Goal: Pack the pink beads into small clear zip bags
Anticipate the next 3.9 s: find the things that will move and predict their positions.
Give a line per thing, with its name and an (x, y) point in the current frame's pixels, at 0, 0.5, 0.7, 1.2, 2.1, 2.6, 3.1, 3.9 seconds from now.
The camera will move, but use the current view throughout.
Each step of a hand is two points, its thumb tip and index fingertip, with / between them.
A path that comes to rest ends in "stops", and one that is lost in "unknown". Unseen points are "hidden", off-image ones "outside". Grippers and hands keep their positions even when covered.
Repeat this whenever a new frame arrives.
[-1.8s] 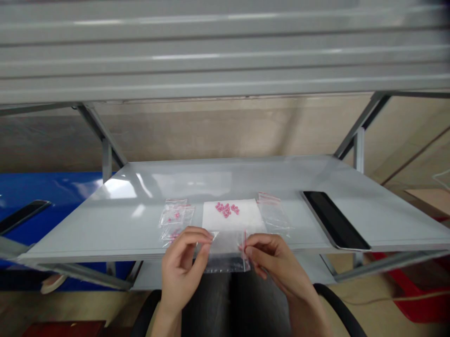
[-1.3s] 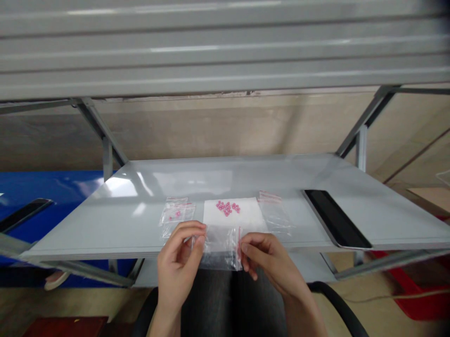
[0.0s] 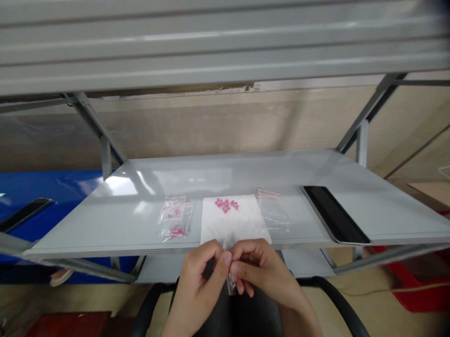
small clear zip bag: (229, 265) (228, 258) (230, 262) (232, 268) (225, 250) (220, 252) (219, 257) (218, 269)
left hand: (229, 254)/(225, 279) (225, 261)/(225, 281) (222, 265)/(222, 284) (249, 305)/(238, 236) (229, 256)/(232, 231) (230, 257)/(234, 234) (229, 270)/(236, 245) (230, 283)/(242, 251)
right hand: (224, 271)/(232, 275) (231, 270)/(237, 281) (235, 270)/(244, 282) (237, 265)/(247, 276) (233, 255)/(228, 256) (230, 253)/(226, 257) (230, 257)/(224, 265) (231, 263)/(219, 271)

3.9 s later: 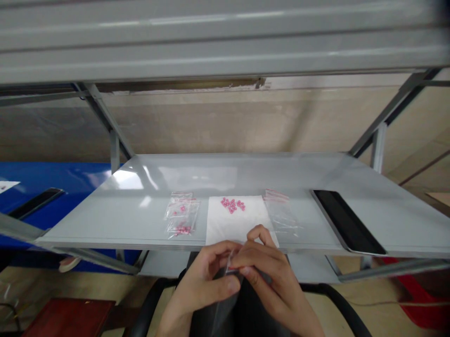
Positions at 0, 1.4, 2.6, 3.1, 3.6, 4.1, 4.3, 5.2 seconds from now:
small clear zip bag: (226, 271) (241, 265) (232, 250) (232, 250) (233, 251) (230, 253) (231, 251) (232, 264)
left hand: (240, 288)/(251, 254) (254, 272)/(238, 245) (238, 254)/(228, 234) (238, 254)/(228, 234) (239, 255)/(230, 234) (239, 255)/(229, 235) (237, 257)/(227, 235) (243, 269)/(227, 242)
right hand: (240, 266)/(228, 274) (246, 211)/(247, 211) (233, 213)/(231, 214) (235, 211)/(232, 213) (234, 211)/(235, 213) (235, 232)/(230, 233) (242, 226)/(235, 228) (233, 214)/(231, 216)

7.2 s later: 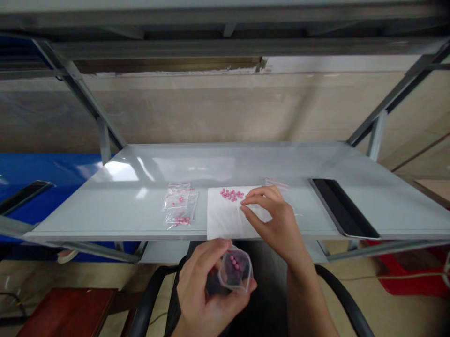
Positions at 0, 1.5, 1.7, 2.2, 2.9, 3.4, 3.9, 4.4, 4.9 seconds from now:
small clear zip bag: (235, 268) (231, 256) (232, 256) (229, 258) (236, 256) (235, 249) (244, 252) stops
left hand: (247, 272)/(228, 245) (234, 255)/(225, 234) (238, 257)/(224, 235) (234, 262)/(219, 239) (222, 242)/(229, 244) (219, 238)/(222, 248) (232, 251)/(237, 258) (231, 254)/(236, 261) (227, 253)/(233, 259)
right hand: (245, 205)/(242, 206) (240, 252)/(237, 252) (249, 238)/(244, 237) (241, 273)/(239, 270) (247, 240)/(250, 240) (242, 239)/(245, 230) (242, 253)/(235, 233) (244, 254)/(236, 237) (243, 252)/(236, 240)

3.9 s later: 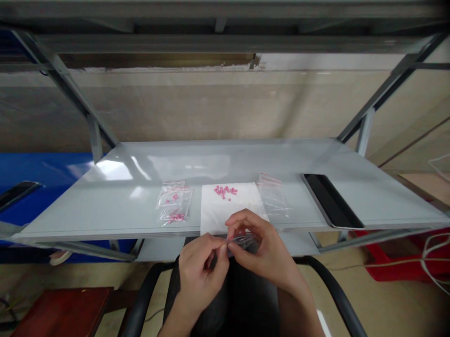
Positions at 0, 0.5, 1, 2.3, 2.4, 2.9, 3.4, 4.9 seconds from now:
small clear zip bag: (236, 245) (235, 247) (233, 247) (169, 207) (171, 206) (175, 203) stops
small clear zip bag: (274, 196) (274, 196) (274, 196) (274, 196) (274, 196) (274, 196) (273, 192) (231, 238)
left hand: (224, 245)/(229, 251) (223, 247)/(228, 253) (219, 246)/(224, 252) (152, 198)/(158, 200) (153, 190)/(160, 194) (152, 184)/(154, 176) (260, 205)/(267, 191) (215, 214)/(218, 222)
right hand: (233, 246)/(227, 227) (235, 247)/(227, 231) (235, 245)/(227, 234) (180, 192)/(171, 190) (183, 189)/(175, 187) (266, 192)/(260, 188) (274, 195)/(271, 192) (248, 239)/(248, 241)

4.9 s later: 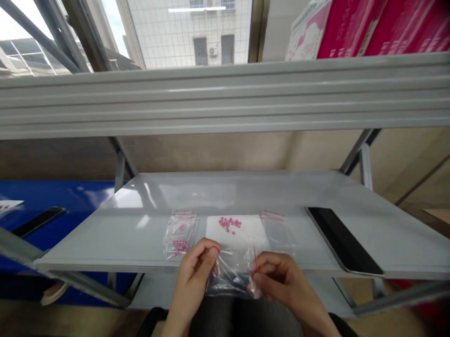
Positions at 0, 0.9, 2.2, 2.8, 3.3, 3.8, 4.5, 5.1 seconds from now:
small clear zip bag: (233, 272) (239, 275) (231, 291) (243, 291) (230, 271) (224, 266) stops
left hand: (219, 246)/(222, 255) (243, 278)/(232, 304) (218, 295)/(216, 332) (247, 324)/(240, 269) (236, 279)/(226, 258) (231, 274)/(222, 252) (228, 272)/(221, 251) (229, 271)/(221, 251)
right hand: (249, 274)/(251, 278) (230, 296)/(245, 297) (241, 308)/(254, 320) (252, 296)/(260, 306) (237, 227)/(235, 227) (229, 250)/(226, 251) (227, 227)/(226, 232) (233, 224)/(228, 225)

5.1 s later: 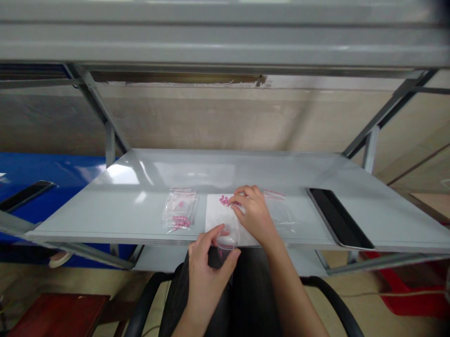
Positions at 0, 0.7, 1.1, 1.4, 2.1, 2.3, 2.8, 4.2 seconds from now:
small clear zip bag: (227, 242) (227, 244) (233, 255) (233, 265) (234, 273) (231, 262) (234, 274) (237, 273)
left hand: (231, 246)/(223, 228) (231, 247)/(224, 228) (241, 262)/(228, 235) (247, 280)/(227, 244) (250, 286)/(229, 250) (245, 271)/(227, 240) (250, 287)/(228, 249) (253, 286)/(233, 248)
right hand: (235, 202)/(230, 204) (228, 208)/(226, 210) (243, 206)/(240, 207) (246, 199)/(244, 200) (240, 203)/(240, 204) (238, 223)/(237, 224) (249, 202)/(247, 205) (246, 268)/(245, 267)

